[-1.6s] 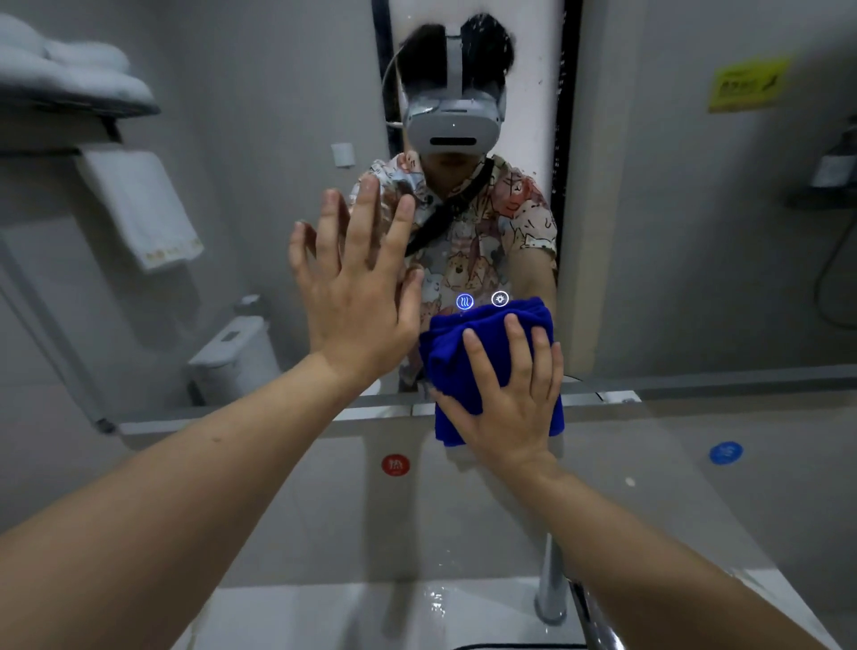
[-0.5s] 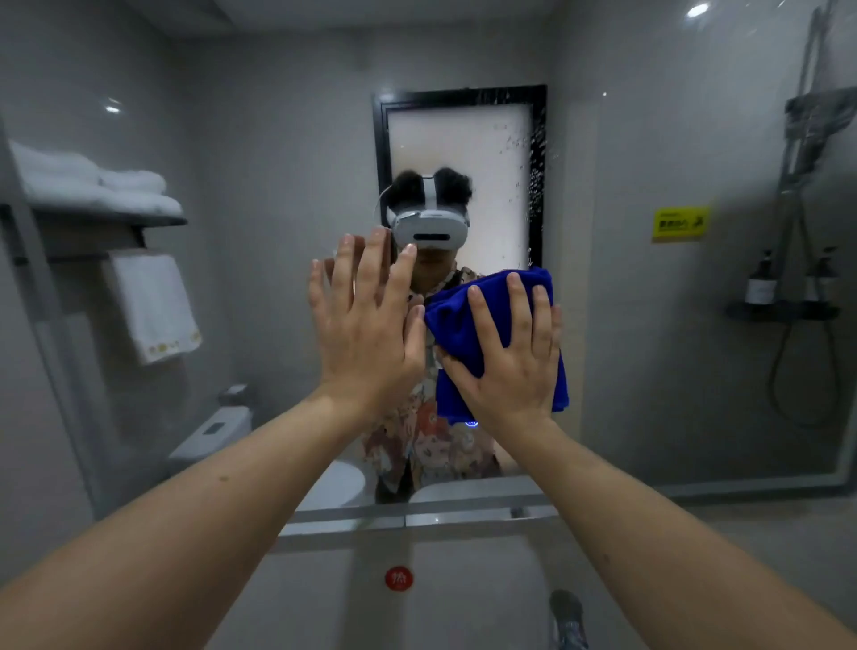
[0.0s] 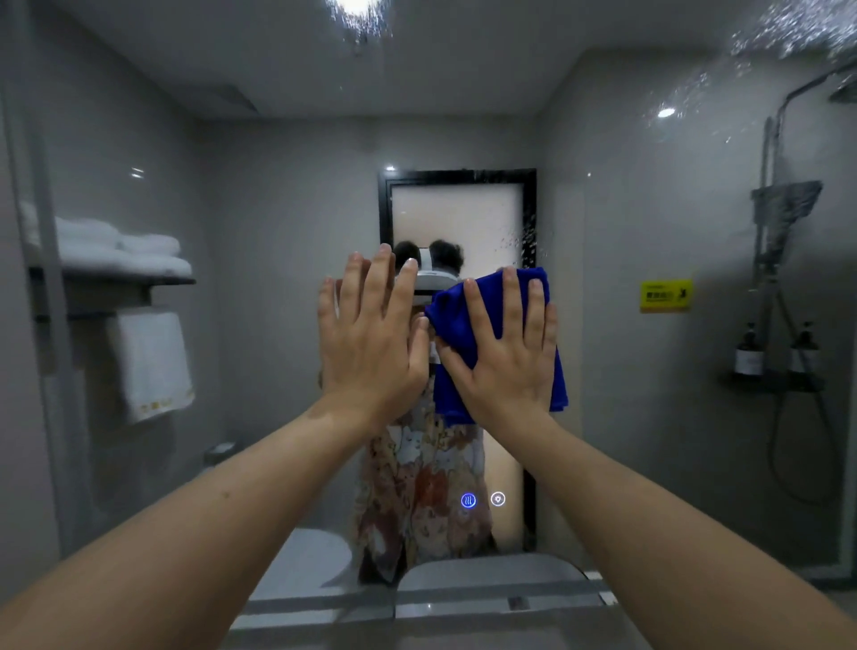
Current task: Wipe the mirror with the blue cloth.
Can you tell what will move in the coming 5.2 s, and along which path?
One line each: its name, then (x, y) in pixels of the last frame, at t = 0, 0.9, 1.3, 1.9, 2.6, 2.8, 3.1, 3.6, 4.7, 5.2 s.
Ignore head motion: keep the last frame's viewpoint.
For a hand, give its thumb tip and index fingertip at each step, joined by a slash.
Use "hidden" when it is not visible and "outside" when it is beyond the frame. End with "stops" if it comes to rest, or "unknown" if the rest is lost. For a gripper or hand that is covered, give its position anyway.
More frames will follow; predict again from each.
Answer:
folded blue cloth: (497, 344) (499, 151) (497, 71) (495, 34) (557, 34) (580, 30) (616, 31) (619, 64) (607, 263) (609, 393)
left hand: (418, 317)/(401, 259) (426, 177)/(410, 129) (441, 128)/(430, 74) (411, 80)/(392, 24) (520, 103)/(502, 53) (530, 107)/(512, 56) (544, 118)/(529, 68) (545, 123)/(535, 62) (519, 307)/(513, 257) (536, 397)/(528, 344)
right hand: (445, 338)/(480, 281) (445, 131)/(481, 60) (439, 42)/outside (431, 8)/outside (504, 6)/outside outside outside (570, 37)/outside (560, 253)/(596, 200) (560, 387)/(591, 336)

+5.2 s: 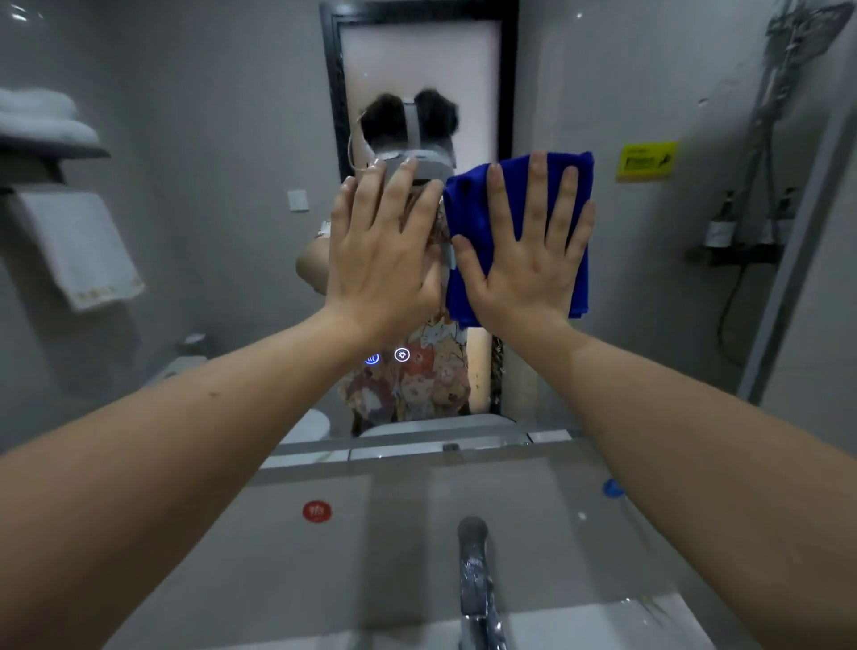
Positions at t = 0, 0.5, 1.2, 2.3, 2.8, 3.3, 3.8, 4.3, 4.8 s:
folded blue cloth: (520, 239) (527, 321) (543, 396) (610, 402) (634, 298) (660, 122) outside outside outside
left hand: (431, 242)/(426, 179) (457, 309)/(456, 248) (482, 381)/(492, 317) (559, 395)/(564, 335) (556, 309)/(564, 236) (561, 167)/(553, 79) (546, 12)/outside outside outside
right hand: (465, 233)/(506, 171) (476, 318)/(514, 264) (489, 412)/(516, 360) (559, 408)/(591, 359) (584, 294)/(621, 236) (598, 114)/(651, 23) outside outside outside

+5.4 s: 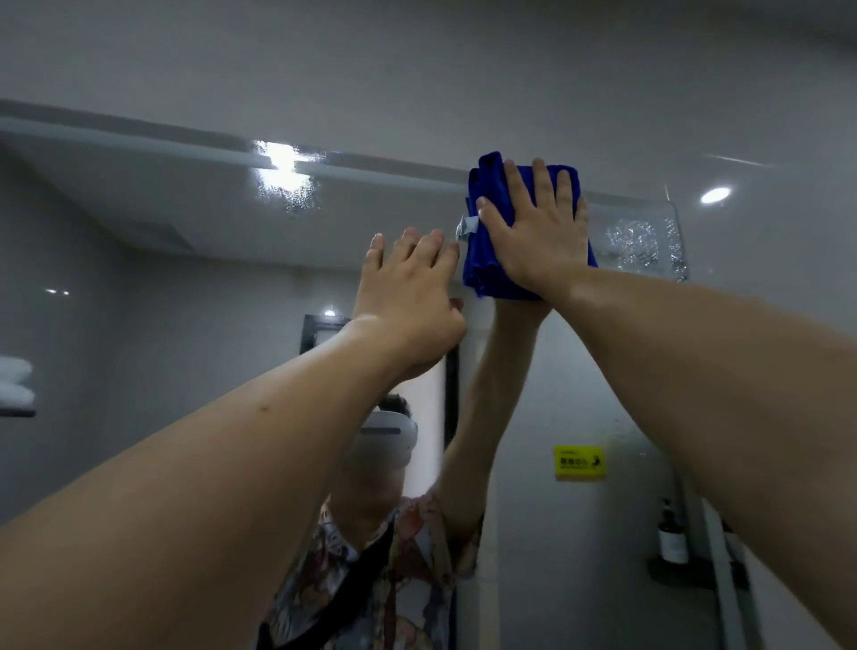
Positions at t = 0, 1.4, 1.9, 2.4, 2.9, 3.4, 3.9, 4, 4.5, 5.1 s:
folded blue cloth: (526, 229) (614, 267) (631, 342) (646, 446) (656, 554) outside outside outside outside outside
left hand: (458, 294)/(452, 231) (557, 285)/(535, 263) (560, 360)/(542, 327) (574, 490)/(554, 437) (575, 625)/(555, 542) outside outside outside outside outside
right hand: (486, 202)/(514, 161) (580, 240)/(606, 200) (591, 321)/(618, 275) (601, 428)/(631, 374) (603, 541)/(635, 472) outside/(643, 631) outside outside outside outside

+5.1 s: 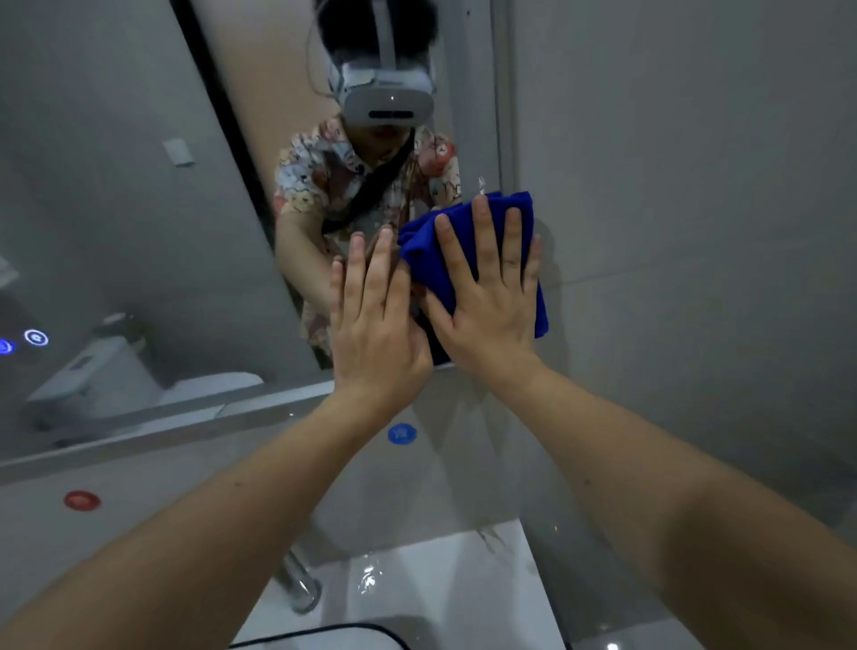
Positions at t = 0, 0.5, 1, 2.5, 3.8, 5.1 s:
folded blue cloth: (474, 275) (452, 89) outside outside outside outside
left hand: (404, 307)/(395, 245) (347, 78)/outside outside outside outside outside
right hand: (425, 278)/(452, 214) (375, 94)/outside outside unknown

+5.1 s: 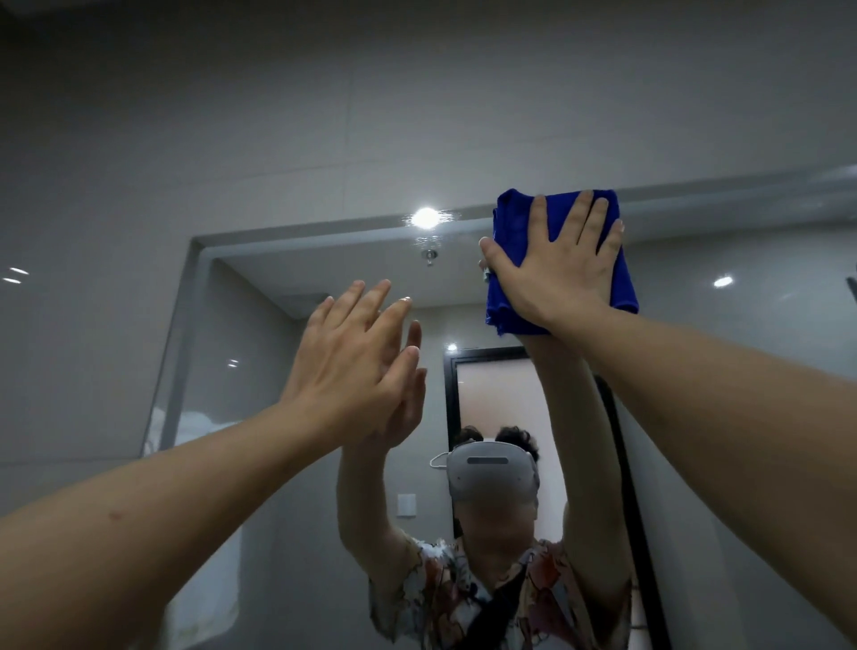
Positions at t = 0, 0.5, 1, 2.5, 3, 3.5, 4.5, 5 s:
folded blue cloth: (560, 260) (337, 287) (236, 280) (286, 394) (463, 396) (563, 382) (754, 365) outside
left hand: (416, 344)/(404, 296) (217, 360)/(226, 312) (83, 385)/(103, 335) (171, 453)/(183, 396) (337, 460)/(334, 394) (470, 424)/(445, 363) (737, 415)/(683, 355) outside
right hand: (489, 239)/(550, 192) (262, 274)/(327, 222) (159, 270)/(225, 221) (228, 388)/(271, 326) (404, 379)/(444, 319) (505, 374)/(536, 307) (702, 363)/(711, 293) outside

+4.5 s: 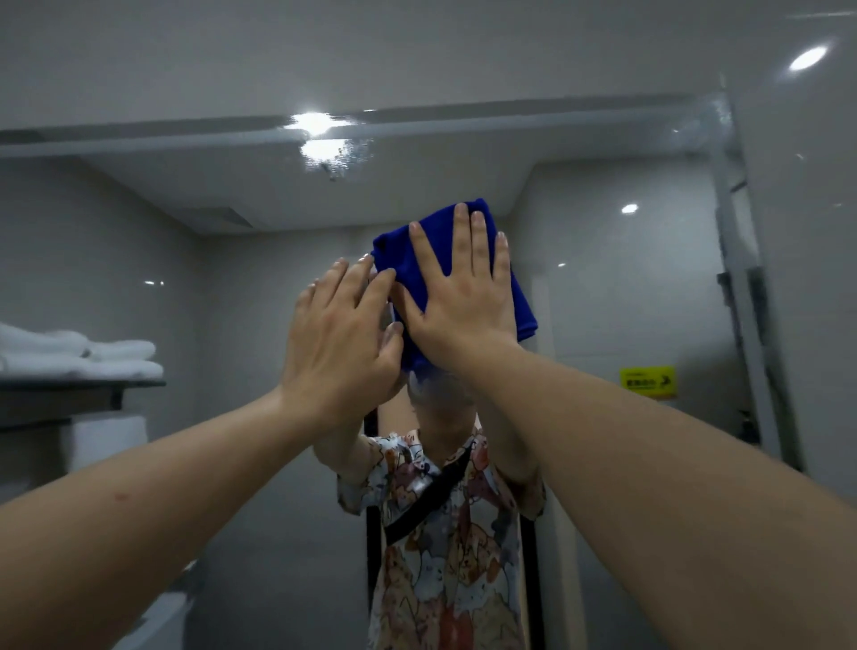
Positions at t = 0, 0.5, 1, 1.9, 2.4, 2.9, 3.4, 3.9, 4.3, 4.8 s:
folded blue cloth: (450, 284) (718, 278) (739, 330) (688, 411) (551, 433) (428, 439) (363, 449) (331, 451) (147, 459) outside
left hand: (395, 324)/(382, 274) (556, 319)/(538, 267) (636, 360)/(614, 306) (574, 445)/(551, 380) (434, 477)/(421, 415) (267, 481)/(272, 416) (200, 489)/(205, 429) (151, 491)/(165, 432) outside/(27, 443) outside
right hand: (402, 282)/(426, 219) (671, 259)/(707, 208) (691, 309)/(732, 257) (629, 394)/(671, 338) (491, 421)/(534, 361) (372, 415)/(431, 363) (308, 428)/(366, 373) (276, 428)/(336, 375) (90, 444)/(157, 384) outside

